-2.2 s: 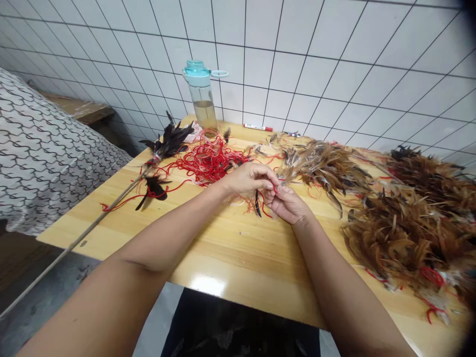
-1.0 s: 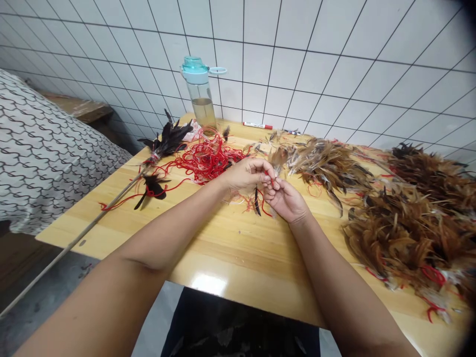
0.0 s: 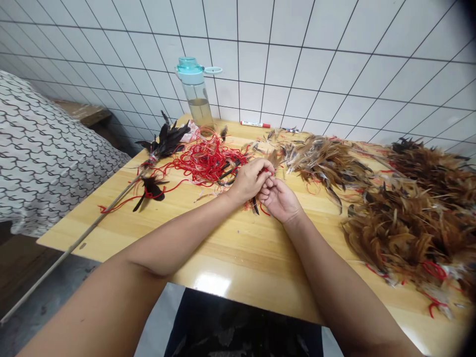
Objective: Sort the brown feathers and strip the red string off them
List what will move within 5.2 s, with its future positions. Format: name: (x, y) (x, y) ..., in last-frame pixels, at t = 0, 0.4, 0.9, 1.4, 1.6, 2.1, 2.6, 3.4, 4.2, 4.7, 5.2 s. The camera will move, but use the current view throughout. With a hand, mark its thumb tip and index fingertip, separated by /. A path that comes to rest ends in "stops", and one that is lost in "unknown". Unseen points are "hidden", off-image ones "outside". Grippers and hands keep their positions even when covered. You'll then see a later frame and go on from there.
brown feather tuft with red string: (273, 162) (273, 173) (271, 179) (268, 181) (271, 178) (272, 177) (275, 179) (267, 171) (269, 168) (272, 166) (271, 164)
left hand: (266, 173)/(272, 173) (266, 174)/(269, 173) (262, 176)/(265, 174) (263, 184)/(267, 183) (266, 183)/(267, 183) (261, 176)/(259, 178) (270, 175)/(263, 176) (267, 169)/(262, 172) (269, 168)/(264, 171) (267, 166)/(263, 168) (267, 164)/(262, 166)
right hand: (268, 176)/(271, 184) (266, 175)/(265, 183) (277, 177)/(277, 175) (269, 185)/(267, 186) (274, 185)/(270, 186) (280, 187)/(277, 190) (278, 188)/(277, 188) (276, 182)/(271, 189) (274, 181)/(270, 185) (278, 175)/(278, 187) (278, 172)/(279, 186)

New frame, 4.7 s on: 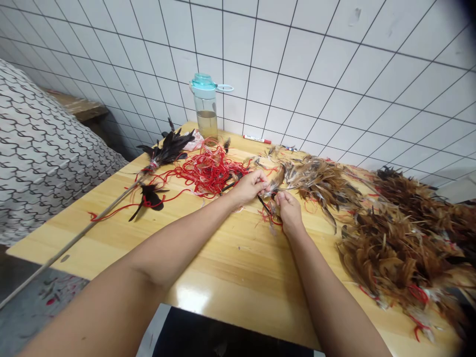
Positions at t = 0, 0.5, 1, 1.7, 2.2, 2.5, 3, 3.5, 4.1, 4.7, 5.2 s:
brown feather tuft with red string: (275, 183) (275, 182) (279, 189) (268, 173) (272, 175) (278, 185) (293, 184) (295, 187) (297, 186) (295, 186) (307, 187)
left hand: (271, 184)/(267, 185) (272, 182)/(266, 183) (282, 188)/(273, 194) (269, 181)/(263, 176) (271, 183)/(265, 177) (275, 192)/(270, 187) (278, 197)/(277, 198) (280, 201)/(278, 205) (275, 199)/(275, 203) (273, 200)/(272, 203) (262, 183)/(261, 187)
right hand: (280, 193)/(279, 204) (281, 190)/(281, 204) (279, 193)/(274, 203) (272, 198)/(269, 195) (274, 194)/(274, 192) (274, 194)/(276, 197) (294, 186)/(294, 196) (294, 185)/(289, 193) (297, 186)/(295, 196) (288, 188)/(286, 193) (303, 185)/(301, 194)

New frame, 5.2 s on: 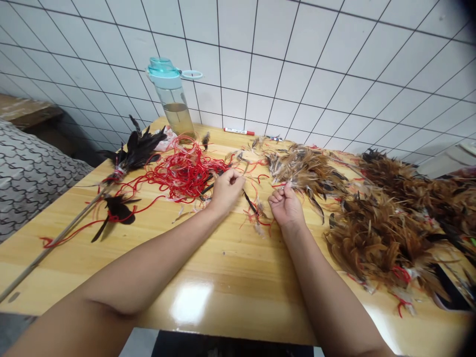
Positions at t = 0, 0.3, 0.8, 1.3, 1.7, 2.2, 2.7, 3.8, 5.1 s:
brown feather tuft with red string: (292, 179) (284, 178) (277, 181) (320, 206) (358, 228) (411, 259) hidden hidden hidden
small bunch of tan feathers: hidden hidden hidden (258, 177) (256, 180) (256, 182) (263, 185) (273, 203) (279, 192)
left hand: (244, 180)/(243, 185) (262, 192)/(260, 196) (261, 194)/(258, 197) (254, 188)/(252, 192) (253, 187)/(251, 191) (253, 190)/(251, 195) (260, 192)/(259, 198) (273, 206)/(270, 209) (255, 195)/(258, 198)
right hand: (287, 178)/(286, 188) (281, 178)/(279, 191) (269, 184)/(269, 192) unknown

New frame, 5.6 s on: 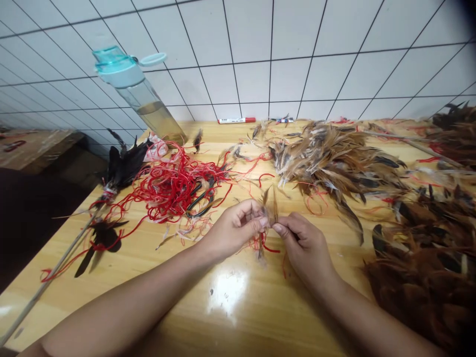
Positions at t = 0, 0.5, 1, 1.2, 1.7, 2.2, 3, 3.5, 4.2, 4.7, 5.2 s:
small bunch of tan feathers: (274, 208) (272, 210) (270, 214) (265, 217) (281, 199) (319, 180) (310, 181) (311, 181) (305, 183) (317, 178) (315, 181)
left hand: (270, 219)/(260, 224) (273, 225)/(263, 226) (276, 228)/(265, 227) (275, 229)/(268, 228) (274, 192)/(271, 190) (279, 173)/(277, 175) (315, 192)/(305, 192) (284, 168)/(282, 170) (284, 178)/(283, 179) (311, 186)/(301, 178) (319, 195)/(304, 191)
right hand: (276, 223)/(273, 235) (276, 224)/(272, 236) (273, 229)/(271, 241) (269, 233)/(268, 242) (282, 215)/(279, 225) (318, 190)/(309, 198) (309, 195)/(303, 202) (309, 196)/(305, 203) (304, 198)/(302, 207) (314, 193)/(308, 202) (309, 197)/(304, 202)

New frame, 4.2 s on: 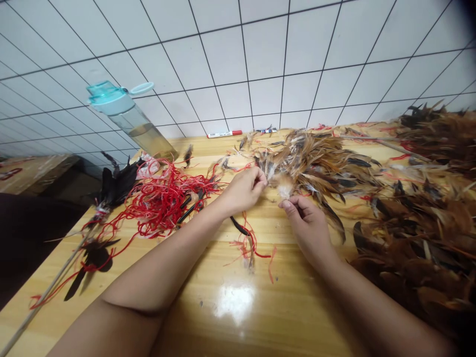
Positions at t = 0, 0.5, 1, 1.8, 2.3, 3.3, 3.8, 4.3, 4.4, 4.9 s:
small bunch of tan feathers: (284, 187) (293, 183) (293, 186) (291, 189) (270, 176) (276, 177) (286, 185) (274, 179) (274, 177) (278, 183)
left hand: (266, 185)/(266, 186) (286, 191)/(280, 183) (294, 198)/(284, 195) (295, 203)/(286, 201) (281, 185)/(274, 183) (287, 190)/(279, 190) (292, 199)/(285, 199) (288, 193)/(279, 194) (286, 190)/(278, 191) (291, 195)/(284, 196)
right hand: (284, 202)/(284, 211) (292, 197)/(289, 205) (290, 200)/(286, 206) (286, 205)/(284, 213) (285, 203)/(280, 202) (287, 201)/(282, 204) (286, 203)/(283, 208) (280, 206)/(278, 209) stops

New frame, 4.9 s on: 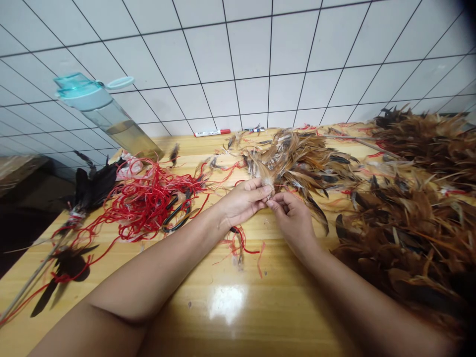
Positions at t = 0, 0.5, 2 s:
small bunch of tan feathers: (265, 179) (267, 180) (284, 176)

